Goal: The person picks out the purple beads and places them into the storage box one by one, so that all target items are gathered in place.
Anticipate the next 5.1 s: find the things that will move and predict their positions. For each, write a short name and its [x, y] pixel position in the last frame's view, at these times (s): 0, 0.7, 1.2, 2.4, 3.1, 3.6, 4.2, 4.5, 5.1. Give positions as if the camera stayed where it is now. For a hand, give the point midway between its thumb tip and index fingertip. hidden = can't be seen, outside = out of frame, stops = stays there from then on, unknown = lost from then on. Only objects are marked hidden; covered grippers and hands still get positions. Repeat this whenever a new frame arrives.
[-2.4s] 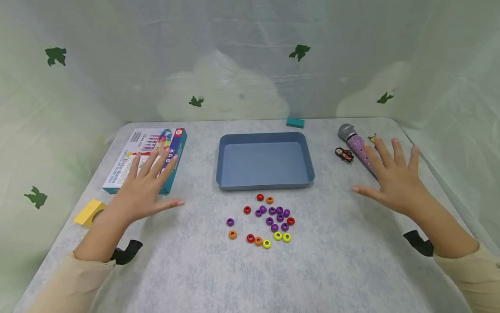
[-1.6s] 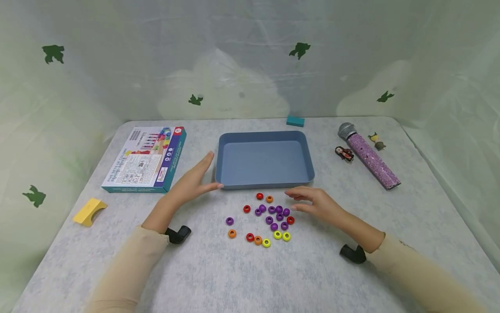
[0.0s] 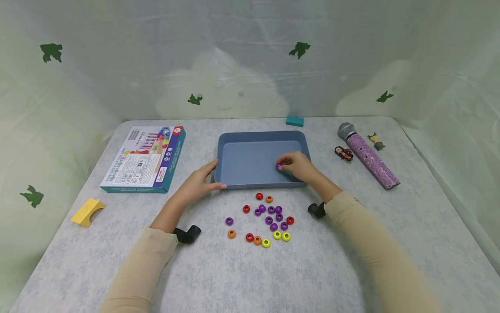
purple bead: [278, 210] [278, 210] [279, 210] [282, 163] [298, 147] stops
purple bead: [271, 210] [271, 210] [271, 210] [271, 210] [271, 210] [270, 210] [277, 166] [278, 170] [278, 170]
right hand: [270, 165] [268, 177] [269, 207] [272, 162] [267, 189] [261, 209] [270, 166] [269, 168] [262, 175]

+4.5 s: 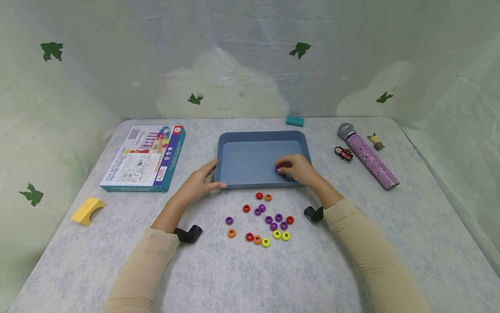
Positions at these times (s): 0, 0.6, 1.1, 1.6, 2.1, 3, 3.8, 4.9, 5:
purple bead: [262, 208] [262, 208] [262, 209] [266, 185] [281, 163] [286, 170] stops
purple bead: [258, 212] [258, 212] [258, 212] [258, 212] [258, 212] [258, 212] [264, 182] [277, 164] [277, 164]
right hand: [269, 168] [262, 175] [254, 208] [258, 186] [273, 162] [251, 203] [256, 181] [269, 167] [268, 176]

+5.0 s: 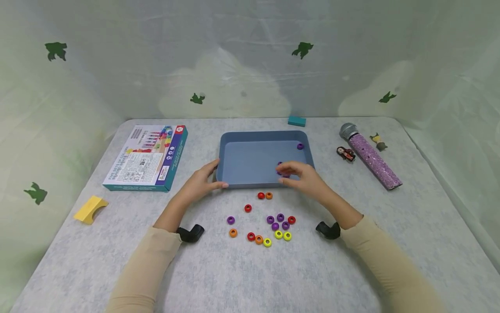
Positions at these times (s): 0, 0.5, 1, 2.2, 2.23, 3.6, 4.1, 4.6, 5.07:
purple bead: [280, 217] [280, 217] [278, 195] hidden hidden hidden hidden hidden [284, 173]
purple bead: [270, 219] [270, 219] [270, 219] [270, 219] [270, 219] [278, 163] [278, 165] [285, 167] [302, 172]
right hand: [270, 176] [270, 215] [271, 196] [270, 175] [269, 178] [271, 163] [270, 167] [270, 168] [274, 209]

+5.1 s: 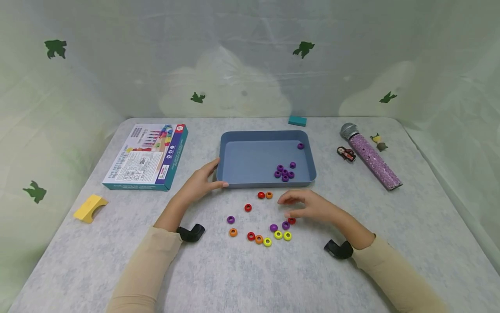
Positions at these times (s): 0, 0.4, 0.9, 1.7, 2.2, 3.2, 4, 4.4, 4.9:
purple bead: [286, 225] [285, 225] [284, 193] [282, 169] stops
purple bead: [273, 228] [273, 228] [273, 228] [273, 228] [273, 228] [272, 223] [283, 159] [283, 162] hidden
right hand: [275, 209] [276, 228] [275, 194] [273, 168] [270, 174] [264, 222] [274, 159] [274, 159] [250, 177]

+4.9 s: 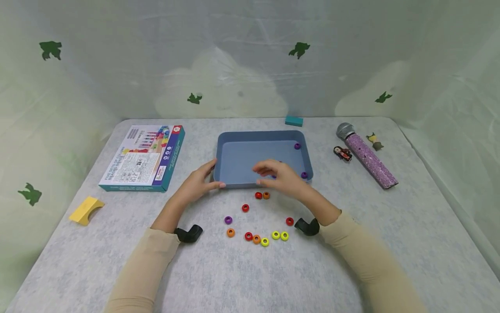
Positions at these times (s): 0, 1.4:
purple bead: [228, 220] [240, 192]
right hand: [247, 177] [233, 192]

